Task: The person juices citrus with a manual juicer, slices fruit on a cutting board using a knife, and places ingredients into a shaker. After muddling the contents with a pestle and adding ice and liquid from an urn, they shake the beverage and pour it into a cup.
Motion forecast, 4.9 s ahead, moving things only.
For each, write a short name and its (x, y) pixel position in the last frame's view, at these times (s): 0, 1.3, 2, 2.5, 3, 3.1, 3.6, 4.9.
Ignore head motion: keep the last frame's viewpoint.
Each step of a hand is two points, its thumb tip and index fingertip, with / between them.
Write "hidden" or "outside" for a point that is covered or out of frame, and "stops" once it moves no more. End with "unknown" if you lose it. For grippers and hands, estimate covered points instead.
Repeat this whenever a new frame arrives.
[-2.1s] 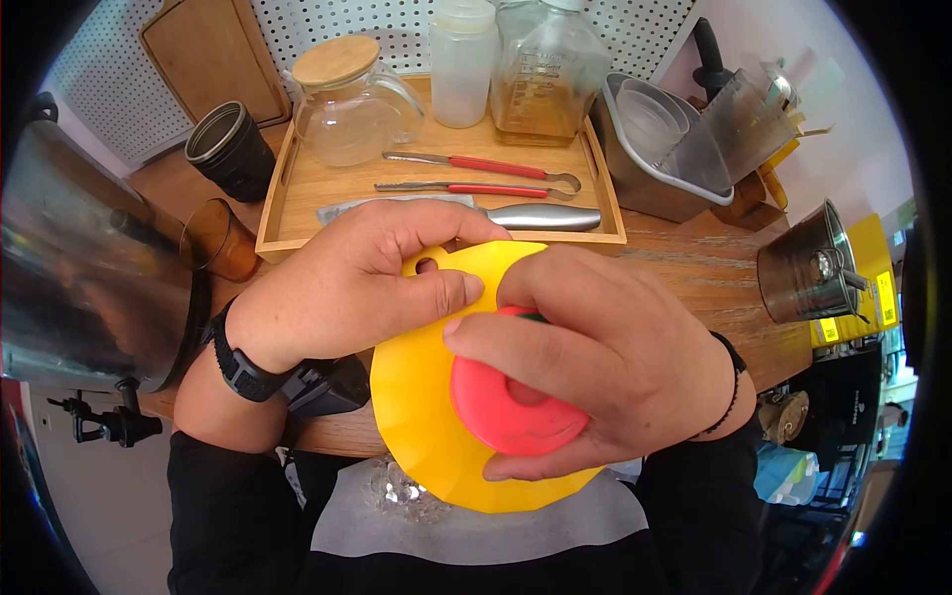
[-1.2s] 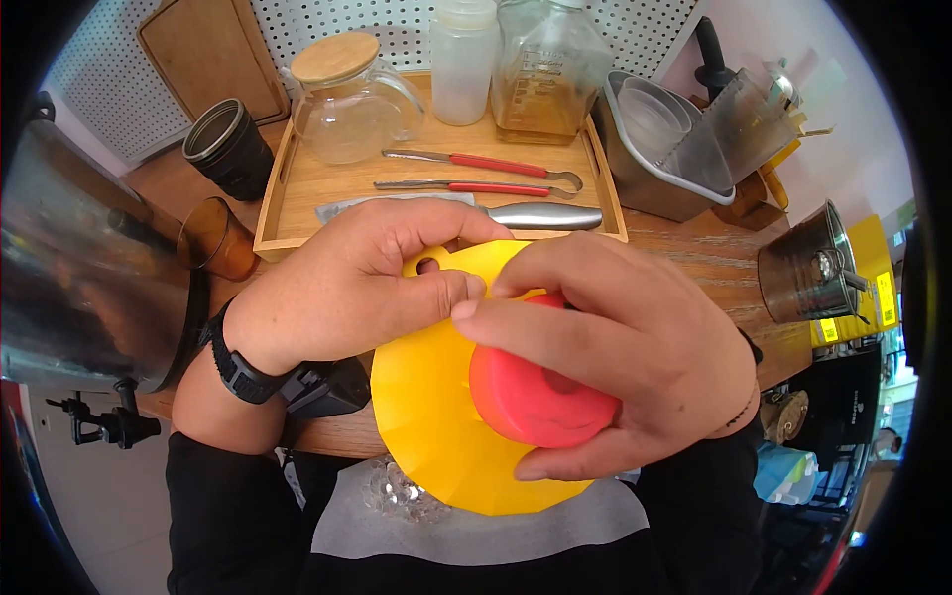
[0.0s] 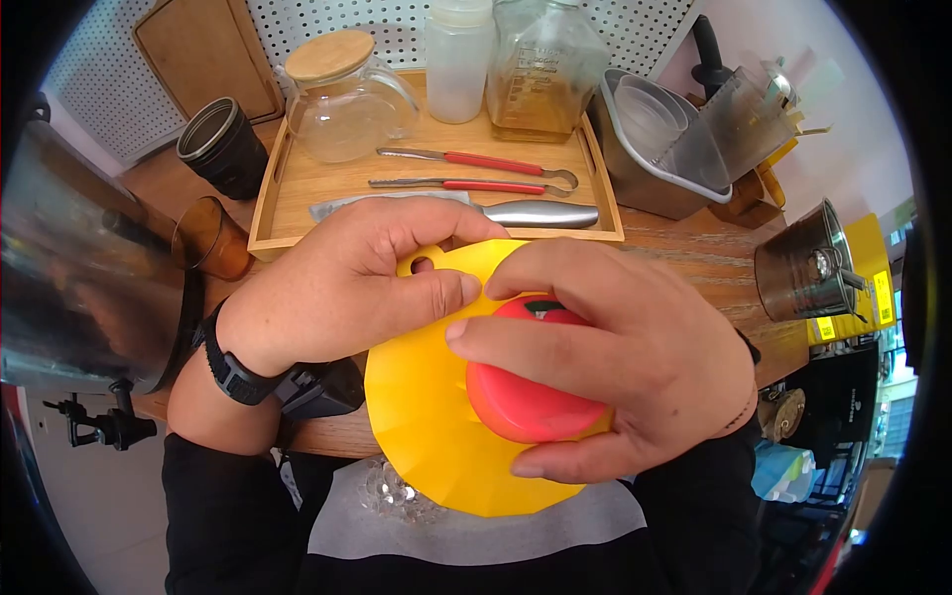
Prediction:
red plastic cap: (540, 372) (527, 376) (539, 390) (534, 383) (534, 395) (531, 387) (535, 400) (537, 386)
right hand: (528, 459)/(475, 344) (514, 449)/(471, 314) (527, 465)/(485, 324) (524, 458)/(472, 337) (530, 460)/(476, 357) (520, 448)/(472, 333) (531, 474)/(468, 391) (515, 463)/(473, 340)

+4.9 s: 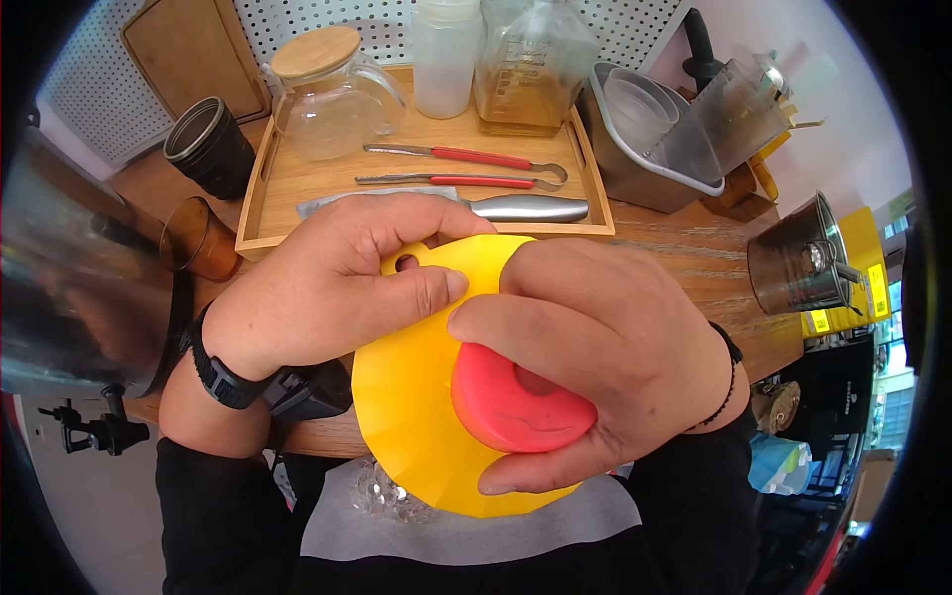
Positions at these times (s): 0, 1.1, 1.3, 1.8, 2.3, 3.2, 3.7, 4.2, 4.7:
right hand: (505, 463)/(457, 338) (510, 455)/(458, 337) (531, 476)/(463, 379) (512, 465)/(466, 325) (507, 457)/(460, 323) (520, 476)/(448, 372) (518, 481)/(465, 330) (502, 462)/(449, 320) (504, 471)/(437, 358)

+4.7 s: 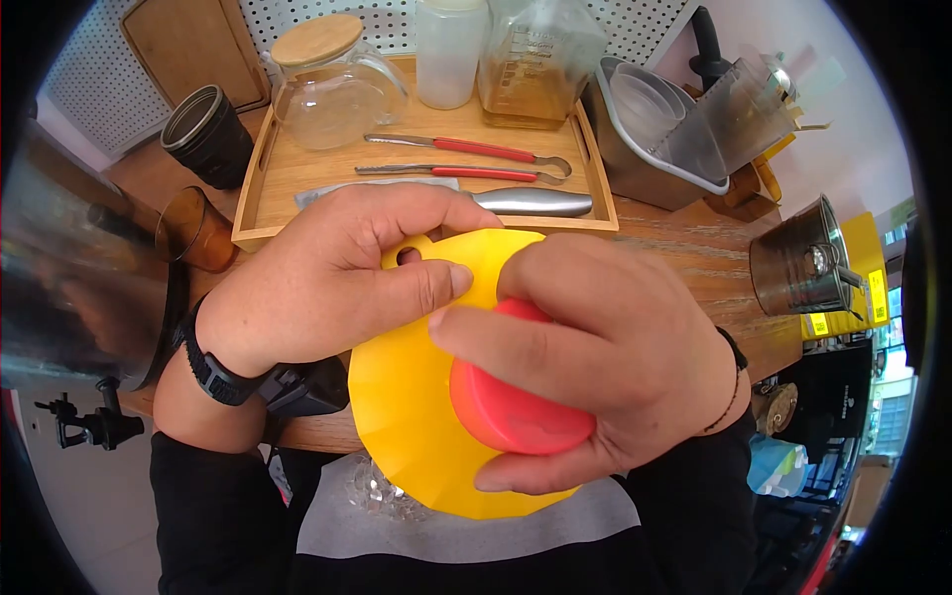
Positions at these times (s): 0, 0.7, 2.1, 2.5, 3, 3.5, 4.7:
yellow citrus juicer: (480, 373) (481, 374) (481, 372) (485, 372) (485, 373) (483, 372) (498, 363)
red plastic cap: (524, 381) (522, 372) (522, 385) (529, 404) (526, 405) (524, 405) (700, 251)
right hand: (505, 471)/(439, 355) (496, 461)/(448, 334) (506, 456)/(456, 313) (523, 463)/(456, 388) (517, 470)/(461, 381) (520, 470)/(462, 382) (661, 261)/(692, 210)

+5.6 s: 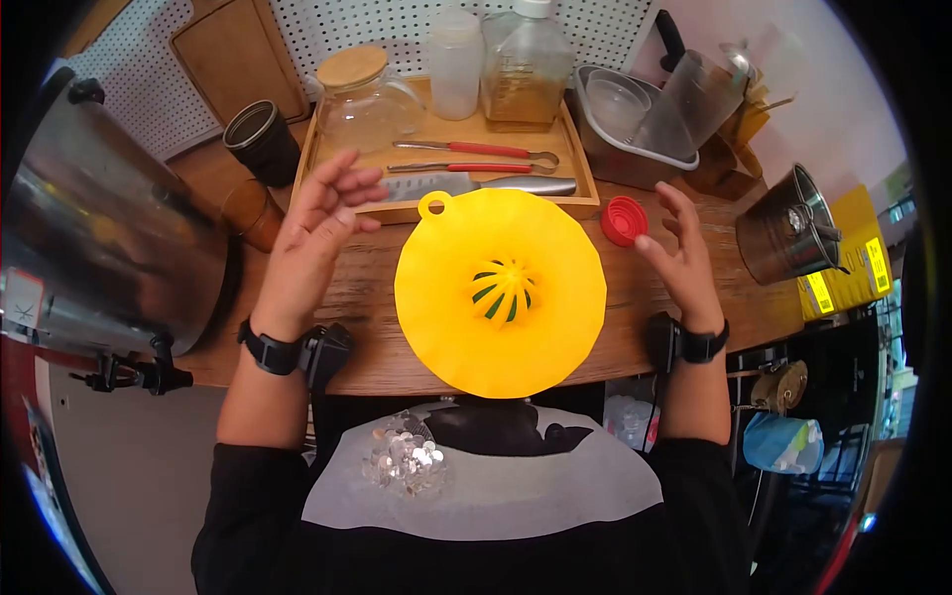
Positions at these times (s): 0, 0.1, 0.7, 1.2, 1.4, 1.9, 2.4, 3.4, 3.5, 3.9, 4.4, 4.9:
yellow citrus juicer: (501, 293) (501, 293) (500, 297) (594, 214) (655, 185) (650, 206) (638, 213) (728, 25) (761, 20) (753, 68) (733, 59) (680, 79)
clear plastic cup: hidden hidden hidden (498, 301) (497, 303) (482, 294) (476, 290) (468, 291) (466, 292) (464, 293) stops
left hand: (352, 209)/(356, 151) (369, 230)/(374, 172) (449, 353)/(479, 252) (471, 367)/(477, 228) (464, 382)/(468, 221) (468, 370)/(464, 227) (463, 362)/(461, 225) (454, 361)/(451, 226) (453, 360)/(449, 226) unknown
right hand: (632, 243)/(654, 191) (628, 278)/(648, 198) (552, 357)/(544, 293) (630, 277)/(644, 216) (689, 242)/(689, 201) (670, 259)/(680, 224) (652, 276)/(659, 233) (763, 63)/(747, 72) (795, 53)/(780, 63) (785, 87)/(774, 99) (766, 79)/(753, 88) (724, 87)/(708, 97)

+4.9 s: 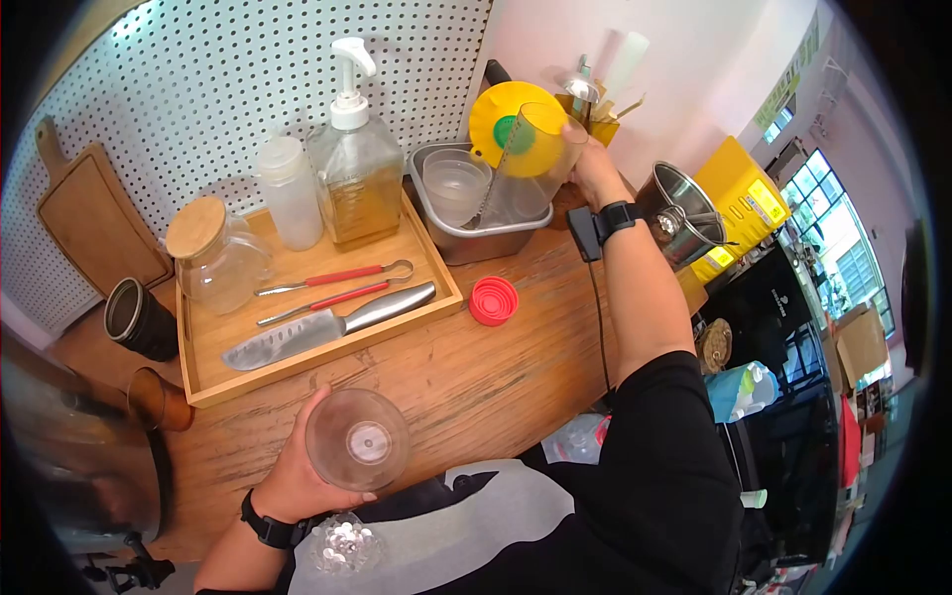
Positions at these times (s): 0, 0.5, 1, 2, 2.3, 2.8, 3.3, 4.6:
yellow citrus juicer: (518, 129) (496, 150) stops
clear plastic cup: (359, 440) (360, 441) (357, 429) (333, 430) (320, 426) (217, 386) (130, 254) (187, 210)
round wooden teapot lid: (195, 226) (195, 226) (195, 226) (195, 226) (190, 226) (327, 197) (656, 135) (638, 126)
left hand: (375, 504)/(323, 383) (375, 503)/(324, 381) (368, 494)/(322, 380) (354, 498)/(291, 376) (347, 497)/(278, 372) (252, 456)/(182, 339) (154, 273)/(93, 216) (161, 253)/(188, 180)
right hand: (565, 121)/(550, 136) (556, 143)/(541, 154) (593, 189)/(581, 170) (193, 277)/(178, 218) (176, 266)/(180, 205) (326, 194)/(288, 147) (749, 166)/(668, 76) (720, 149)/(648, 83)

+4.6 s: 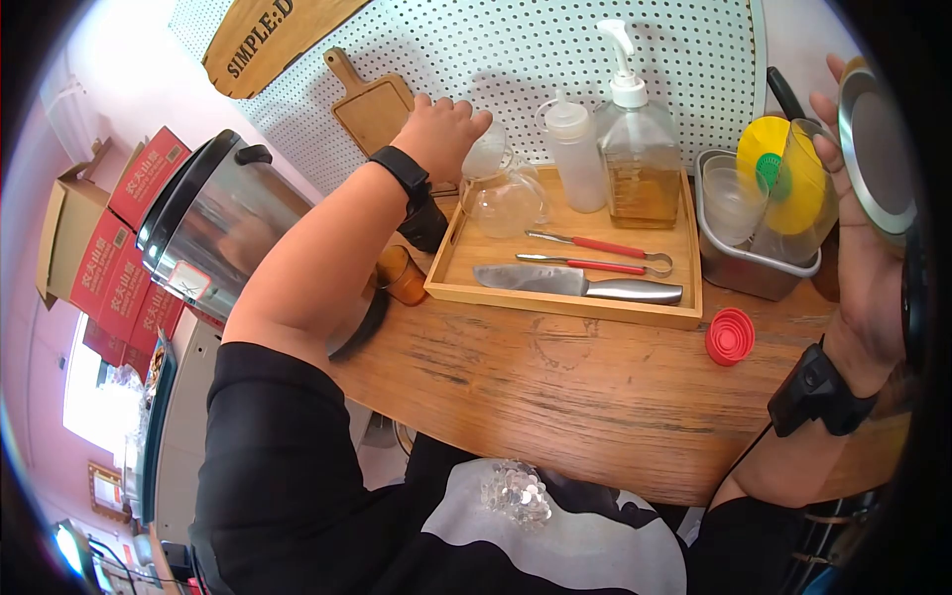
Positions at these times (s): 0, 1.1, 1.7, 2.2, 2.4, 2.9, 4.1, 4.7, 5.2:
red plastic cap: (729, 336) (729, 336) (729, 336) (729, 336) (729, 336) (729, 336) (729, 336) (652, 304) (473, 260)
clear plastic cup: (476, 143) (484, 263) (610, 382) (601, 379) (563, 362) (580, 384) (837, 304) stops
round wooden teapot lid: (878, 149) (733, 147) (480, 150) (479, 160) stops
left hand: (446, 169)/(480, 120) (462, 315)/(455, 210) (508, 426)/(539, 309) (509, 423)/(542, 310) (506, 416)/(541, 305) (529, 452)/(576, 325) (409, 397)/(430, 347) (400, 395)/(420, 356) (395, 389)/(412, 366)

